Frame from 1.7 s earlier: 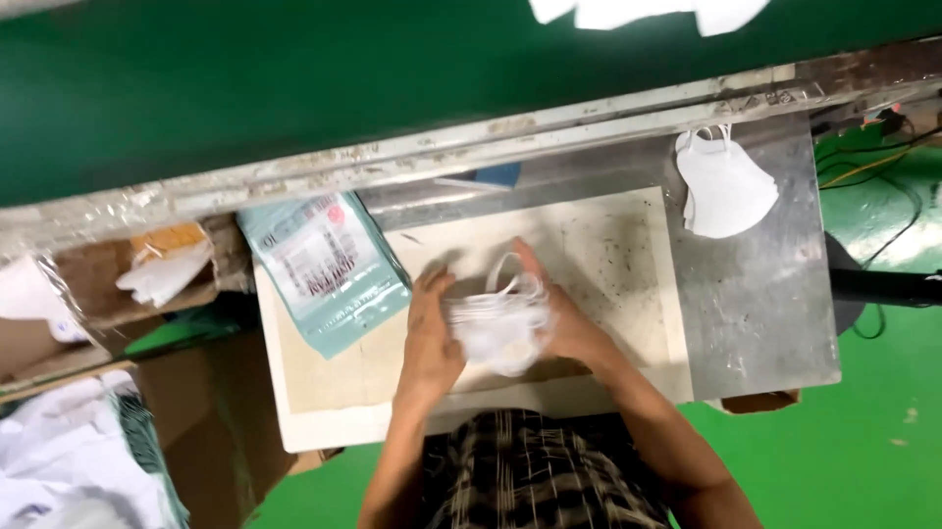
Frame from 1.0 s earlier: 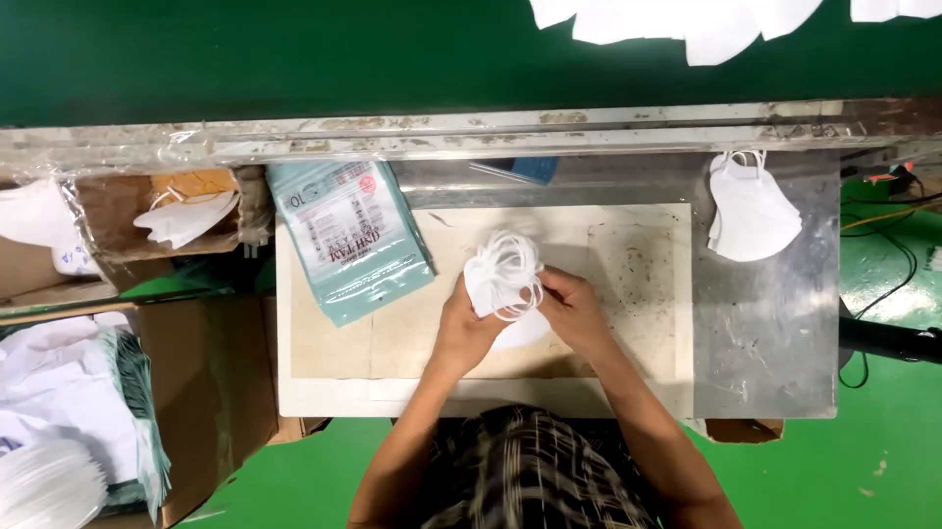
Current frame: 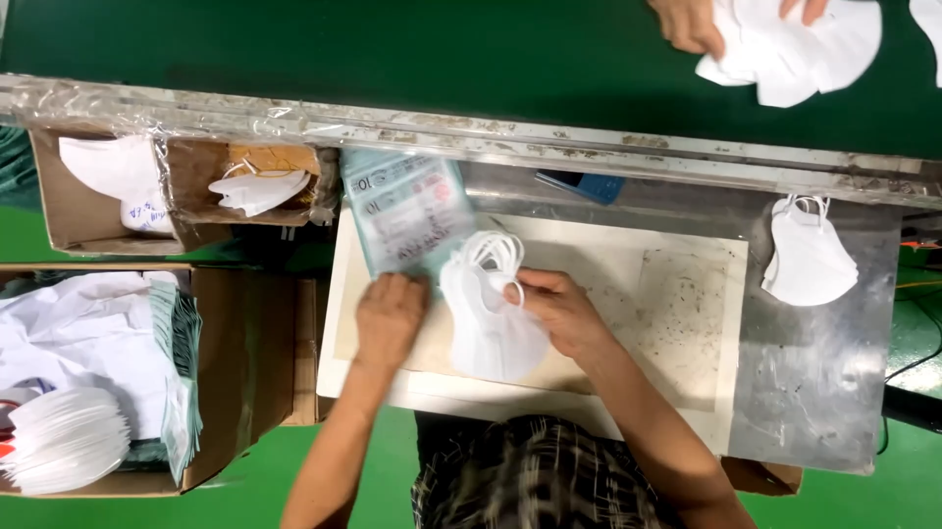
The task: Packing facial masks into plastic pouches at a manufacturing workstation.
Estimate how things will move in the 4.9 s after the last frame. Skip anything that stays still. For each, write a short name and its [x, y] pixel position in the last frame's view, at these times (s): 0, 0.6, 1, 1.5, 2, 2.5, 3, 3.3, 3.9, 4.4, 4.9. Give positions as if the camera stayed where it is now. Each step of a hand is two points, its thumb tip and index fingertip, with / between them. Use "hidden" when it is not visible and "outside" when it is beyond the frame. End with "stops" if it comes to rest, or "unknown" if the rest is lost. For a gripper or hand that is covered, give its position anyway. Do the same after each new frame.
stack of white face masks: [492, 313] [528, 304] [517, 300] [488, 298] [501, 295] [505, 363] [509, 338] [518, 349] [539, 375] [455, 330] hidden
teal and clear plastic pouch: [411, 220] [484, 230] [445, 252] [452, 304] [475, 297] [523, 355] [522, 330] [528, 345] [551, 374] [458, 317] hidden
left hand: [417, 290]/[415, 295] [514, 329]/[520, 315] [498, 308]/[496, 278] [505, 319]/[496, 289] [519, 315]/[534, 298] [517, 351]/[513, 339] [476, 322]/[477, 312] [488, 327]/[487, 319] [520, 336]/[519, 329] [360, 282]/[373, 285] [390, 144]/[417, 149]
right hand: [507, 290]/[495, 274] [551, 283]/[546, 282] [571, 286]/[566, 240] [536, 309]/[535, 275] [552, 308]/[543, 286] [525, 360]/[516, 354] [576, 315]/[579, 303] [578, 317]/[580, 310] [563, 347]/[572, 322] [611, 385]/[591, 345] [671, 393]/[661, 359]

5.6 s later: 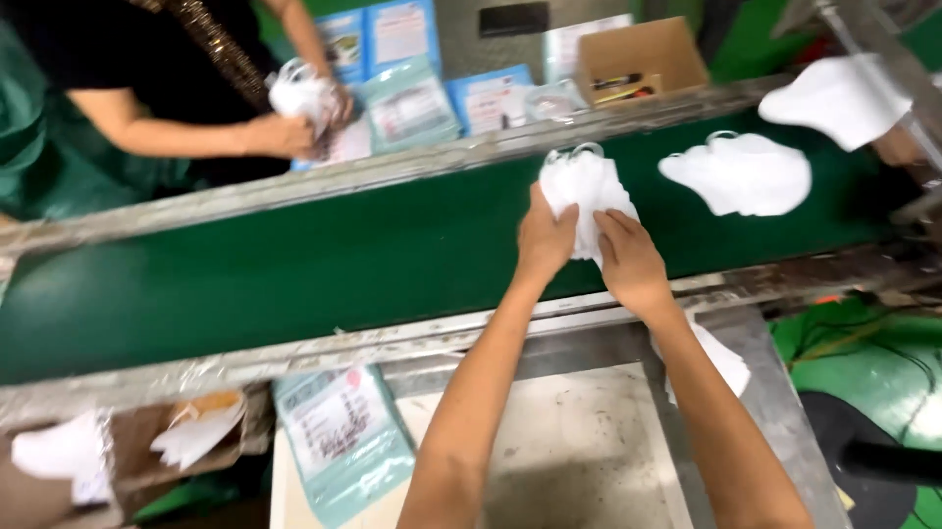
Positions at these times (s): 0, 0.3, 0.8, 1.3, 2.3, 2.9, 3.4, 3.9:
stack of white face masks: [586, 203] [555, 330] [508, 478] [510, 467] outside [460, 476] [469, 526] [461, 478]
left hand: [577, 209]/[541, 194] [528, 344]/[522, 288] [517, 495]/[500, 429] [535, 505]/[508, 432] [440, 489]/[438, 465] [491, 503]/[463, 443] [490, 522]/[478, 482] [481, 478]/[470, 432]
right hand: [603, 239]/[599, 216] [590, 308]/[623, 241] [534, 474]/[545, 403] [525, 473]/[533, 392] [557, 432]/[520, 402] [489, 507]/[513, 401] [487, 479]/[493, 390] [480, 486]/[474, 409]

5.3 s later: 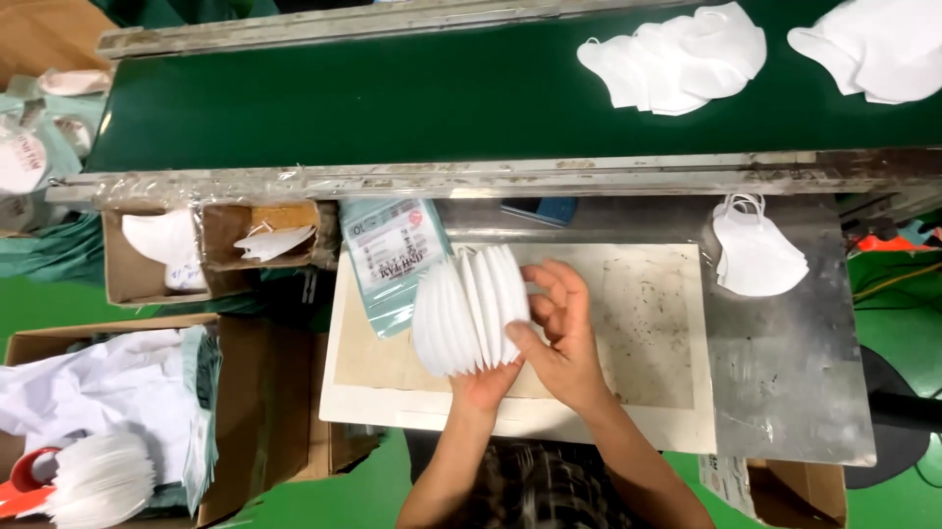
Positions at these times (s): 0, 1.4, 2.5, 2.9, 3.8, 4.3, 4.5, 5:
stack of white face masks: [471, 310] [520, 372] [478, 336] [502, 347] [466, 328] [495, 374] [477, 361] [498, 352]
teal and clear plastic pouch: [395, 262] [395, 262] [401, 248] [435, 282] [436, 302] [479, 329] [460, 302] [464, 310]
left hand: [455, 308]/[488, 288] [496, 362]/[499, 345] [425, 334]/[427, 330] [492, 359]/[494, 352] [501, 352]/[492, 331] [498, 360]/[497, 351] [457, 338]/[459, 325] [479, 332]/[478, 317]
right hand: [513, 329]/[546, 261] [542, 359]/[531, 336] [491, 314]/[481, 309] [523, 329]/[519, 319] [514, 331]/[507, 303] [506, 373]/[502, 373] [532, 337]/[522, 308] [536, 324]/[541, 324]

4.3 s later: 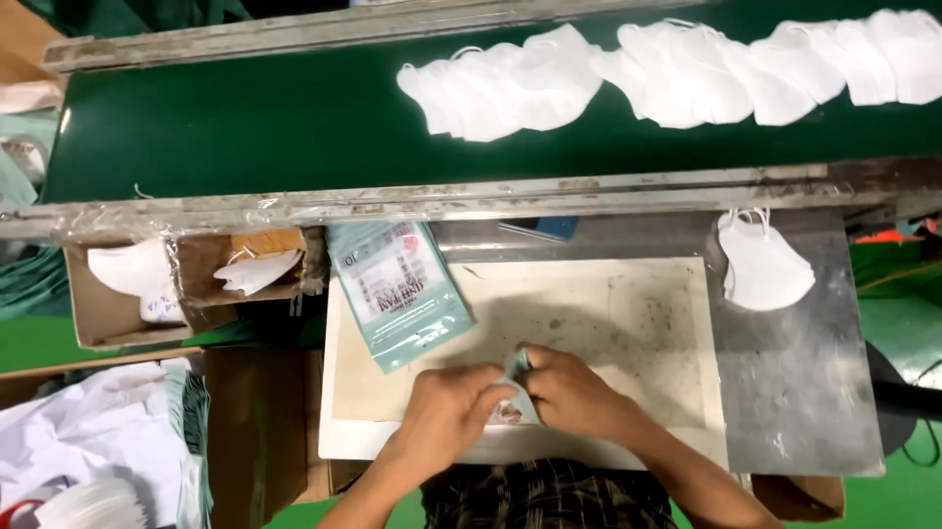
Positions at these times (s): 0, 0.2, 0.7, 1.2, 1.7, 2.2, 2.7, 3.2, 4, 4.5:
stack of white face masks: [508, 406] [491, 397] [512, 385] [512, 391] hidden hidden hidden hidden hidden hidden
teal and clear plastic pouch: [511, 394] [498, 379] [508, 377] [508, 377] hidden hidden hidden hidden hidden hidden
stack of white face masks: [500, 85] [500, 85] [500, 85] [500, 85] [500, 85] [492, 103] [566, 356] [551, 338] [510, 349] [572, 416]
left hand: [514, 396]/[512, 385] [467, 372]/[468, 356] [492, 365]/[489, 348] [482, 353]/[491, 356] [303, 153]/[291, 144] [485, 96]/[467, 76] [558, 389]/[543, 313] [550, 363]/[530, 300] [514, 416]/[521, 376] [528, 394]/[530, 374]
right hand: [516, 399]/[513, 399] [548, 368]/[536, 336] [551, 352]/[555, 350] [541, 355]/[539, 321] [575, 170]/[574, 137] [532, 117]/[537, 67] [578, 373]/[597, 290] [566, 363]/[596, 278] [647, 321]/[630, 280] [638, 321]/[585, 291]

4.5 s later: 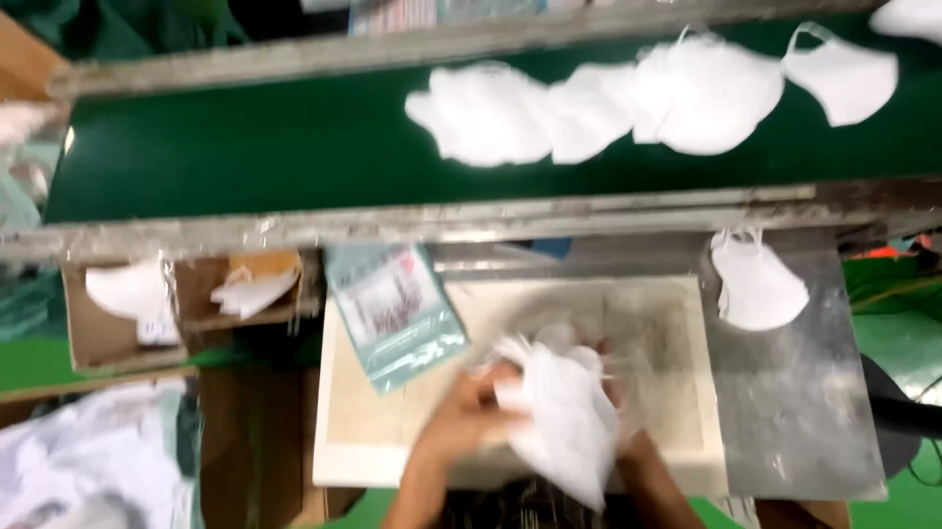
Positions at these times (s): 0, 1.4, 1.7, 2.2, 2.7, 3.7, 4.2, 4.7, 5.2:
stack of white face masks: [562, 414] [523, 347] [500, 347] [464, 356] [495, 354] [459, 321] [472, 343] [487, 405] [477, 388]
teal and clear plastic pouch: [395, 313] [395, 313] [383, 286] [395, 309] [421, 281] [387, 326] [441, 347] [478, 406] [475, 381]
left hand: [518, 395]/[519, 374] [432, 352]/[431, 342] [398, 340]/[396, 327] [422, 372]/[421, 354] [458, 351]/[452, 348] [452, 339]/[432, 306] [510, 402]/[518, 402] [464, 405]/[458, 376] [440, 375]/[438, 358]
right hand: [626, 318]/[574, 287] [540, 336]/[535, 319] [519, 329]/[513, 308] [475, 333]/[468, 331] [506, 324]/[506, 312] [487, 335]/[496, 284] [526, 341]/[520, 327] [532, 405]/[505, 373] [532, 346]/[534, 337]

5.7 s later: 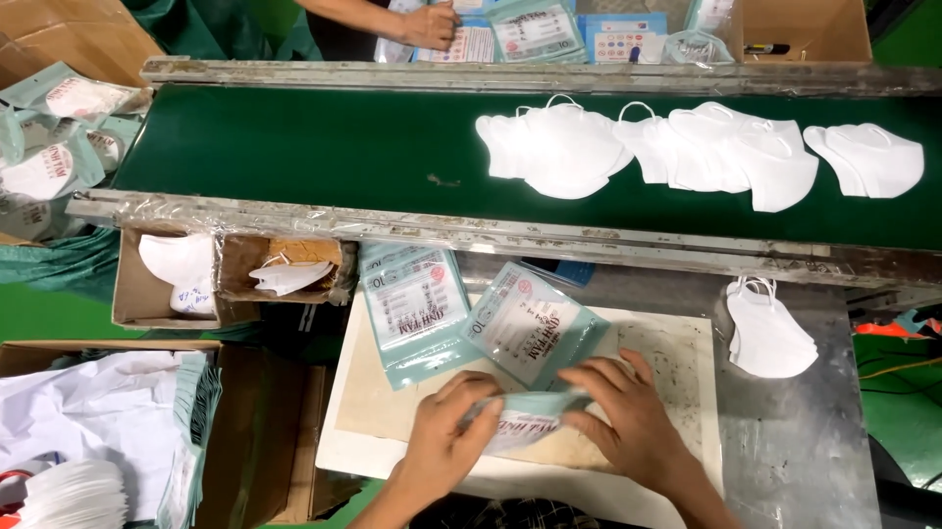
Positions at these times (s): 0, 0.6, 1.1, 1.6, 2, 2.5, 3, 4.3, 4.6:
stack of white face masks: [518, 426] [536, 439] [118, 70] hidden hidden hidden hidden hidden hidden
teal and clear plastic pouch: [521, 417] [535, 429] [126, 69] hidden hidden hidden hidden hidden hidden
stack of white face masks: [555, 150] [555, 150] [555, 150] [584, 142] [572, 383] [560, 400] [577, 396] [562, 419] [554, 432]
left hand: [497, 404]/[496, 392] [510, 410]/[516, 403] [310, 209]/[334, 198] [573, 142]/[551, 122] [559, 411]/[551, 356] [554, 430]/[539, 362] [562, 432]/[549, 372] [553, 458]/[548, 394] [557, 451]/[539, 404]
right hand: [569, 409]/[568, 382] [558, 415]/[560, 411] [622, 341]/[626, 303] [590, 196]/[597, 168] [626, 392]/[616, 340] [565, 420]/[596, 352] [574, 413]/[596, 355] [549, 477]/[566, 363] [564, 477]/[566, 401]

